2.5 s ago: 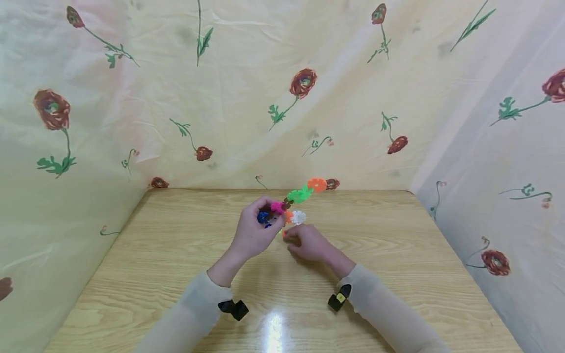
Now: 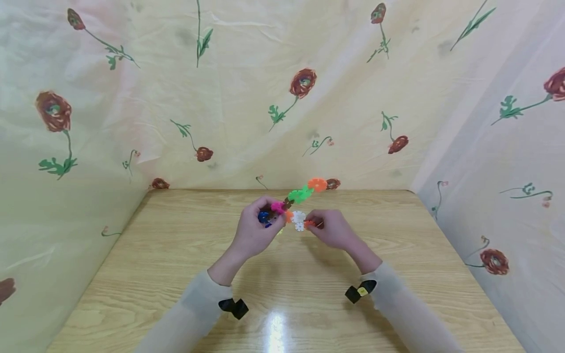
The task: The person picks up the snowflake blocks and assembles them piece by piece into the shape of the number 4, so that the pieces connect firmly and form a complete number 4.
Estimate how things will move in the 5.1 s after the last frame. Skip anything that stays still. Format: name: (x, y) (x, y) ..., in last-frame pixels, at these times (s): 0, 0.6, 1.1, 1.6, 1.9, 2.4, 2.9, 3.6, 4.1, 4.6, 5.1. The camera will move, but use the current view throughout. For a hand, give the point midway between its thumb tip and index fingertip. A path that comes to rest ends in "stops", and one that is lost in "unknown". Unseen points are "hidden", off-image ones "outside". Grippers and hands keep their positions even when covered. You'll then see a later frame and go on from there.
multicolored snowflake block assembly: (287, 204) (285, 203) (285, 203) (286, 204) (287, 204) (287, 207) (290, 209) (282, 205) (278, 204) stops
orange snowflake block: (309, 224) (312, 207) (311, 210) (309, 214) (307, 215) (306, 218) (307, 217) (304, 213) (302, 211) stops
white snowflake block: (299, 227) (299, 227) (299, 227) (299, 227) (299, 227) (299, 227) (299, 227) (299, 227) (299, 227) (299, 227) (300, 239)
right hand: (314, 226) (322, 206) (321, 211) (320, 216) (319, 218) (320, 222) (320, 222) (318, 212) (313, 221) (308, 234) (309, 241)

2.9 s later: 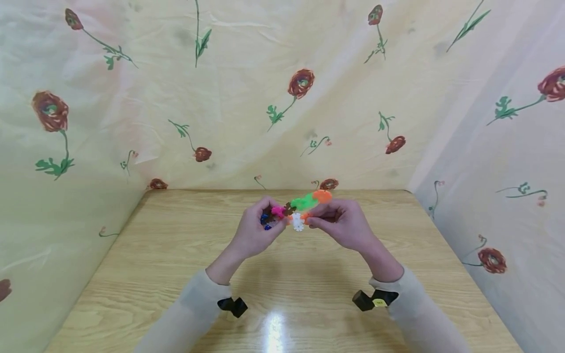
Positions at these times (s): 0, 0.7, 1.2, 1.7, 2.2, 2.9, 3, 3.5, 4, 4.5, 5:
multicolored snowflake block assembly: (289, 209) (281, 205) (276, 204) (274, 201) (276, 202) (277, 202) stops
orange snowflake block: (305, 217) (303, 213) (300, 210) (297, 209) (299, 210) (300, 211) stops
white snowflake block: (298, 227) (298, 227) (298, 227) (297, 227) (298, 239) (296, 240) (296, 240) (305, 244) (316, 225) (315, 213) (315, 214)
left hand: (295, 219) (290, 215) (287, 211) stops
right hand: (319, 222) (317, 212) (312, 221) (307, 234) (308, 241) (306, 242) (305, 242) (314, 246) (322, 227) (328, 215) (326, 217)

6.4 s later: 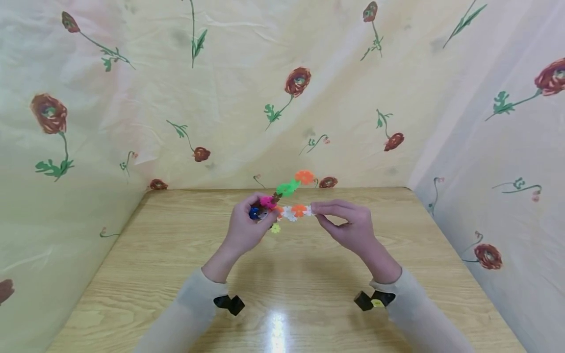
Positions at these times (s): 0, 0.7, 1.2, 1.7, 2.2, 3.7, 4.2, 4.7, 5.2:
orange snowflake block: (259, 240) (259, 240) (259, 240) (263, 248) (286, 255) (319, 207) stops
right hand: (323, 212) (300, 222) (269, 241) (274, 255) (294, 259) (330, 208) stops

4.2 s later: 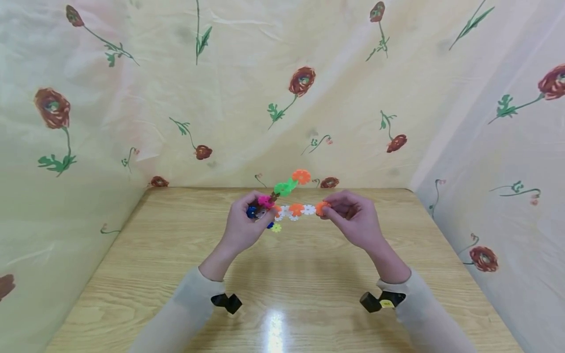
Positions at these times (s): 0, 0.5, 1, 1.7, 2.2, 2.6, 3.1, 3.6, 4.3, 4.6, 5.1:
multicolored snowflake block assembly: (275, 199) (276, 200) (276, 199) (276, 199) (280, 201) (285, 214) (288, 223) (271, 217) stops
orange snowflake block: (297, 209) (298, 210) (298, 210) (298, 211) (301, 212) (306, 210) (302, 213) (281, 204) stops
white snowflake block: (309, 209) (311, 210) (311, 209) (310, 211) (313, 211) (315, 203) (306, 203) (283, 195) stops
orange snowflake block: (322, 208) (324, 208) (324, 206) (321, 211) (324, 211) (324, 194) (310, 192) (286, 185) (286, 182) stops
white snowflake block: (294, 218) (294, 218) (294, 218) (294, 218) (294, 218) (294, 218) (294, 218) (294, 218) (294, 218) (294, 218) (301, 234)
left hand: (285, 209) (285, 210) (286, 210) (286, 210) (289, 213) (300, 219) (307, 216) (289, 207) stops
right hand: (333, 208) (333, 207) (334, 206) (332, 212) (335, 210) (331, 193) (318, 190) (316, 193) (301, 222) (303, 230) (309, 235)

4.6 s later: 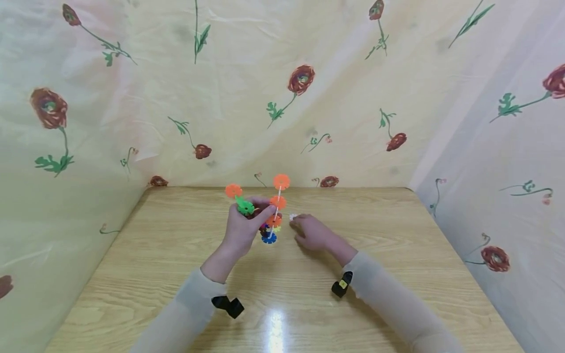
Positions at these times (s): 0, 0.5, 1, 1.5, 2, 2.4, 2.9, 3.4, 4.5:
white snowflake block: (293, 218) (300, 233) (303, 239) (307, 214) (299, 204) (297, 204) (295, 208) (294, 213) (291, 200)
right hand: (303, 229) (309, 234) (313, 240) (313, 215) (310, 207) (309, 209) (308, 214) (306, 217) (289, 226)

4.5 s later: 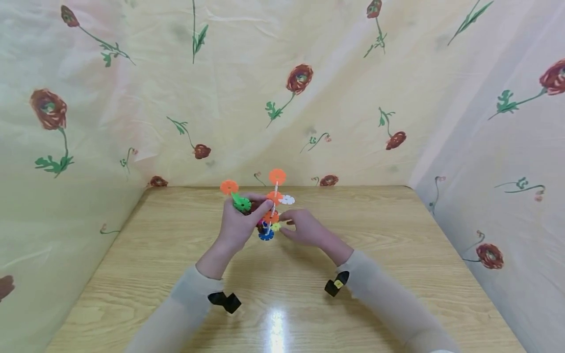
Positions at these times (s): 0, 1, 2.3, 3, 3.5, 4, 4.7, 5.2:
orange snowflake block: (275, 197) (278, 198) (277, 200) (278, 200) (280, 200) (282, 202) stops
white snowflake block: (276, 187) (279, 188) (279, 189) (280, 189) (282, 190) (283, 192) (284, 195) (287, 196)
orange snowflake block: (277, 176) (281, 177) (281, 178) (282, 178) (283, 180) (285, 181) stops
white snowflake block: (288, 200) (291, 201) (290, 202) (291, 202) (293, 203) (294, 205) (295, 208) (297, 209)
yellow snowflake block: (275, 227) (287, 238) (310, 228) (311, 202) (305, 205) (307, 207) stops
left hand: (282, 201) (284, 202) (284, 204) (285, 204) (287, 205) (288, 207) (289, 209) (292, 212)
right hand: (288, 226) (293, 242) (314, 228) (323, 200) (318, 205) (319, 205) (318, 208) (319, 212)

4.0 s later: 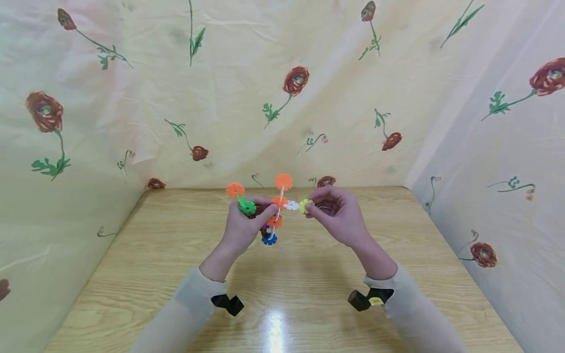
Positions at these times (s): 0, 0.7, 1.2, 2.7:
multicolored snowflake block assembly: (268, 217) (269, 219) (271, 219) (279, 195)
orange snowflake block: (280, 202) (281, 205) (283, 205) (303, 188)
white snowflake block: (282, 192) (282, 195) (285, 196) (315, 184)
orange snowflake block: (283, 181) (285, 183) (287, 184) (326, 179)
white snowflake block: (292, 205) (293, 208) (296, 209) (307, 197)

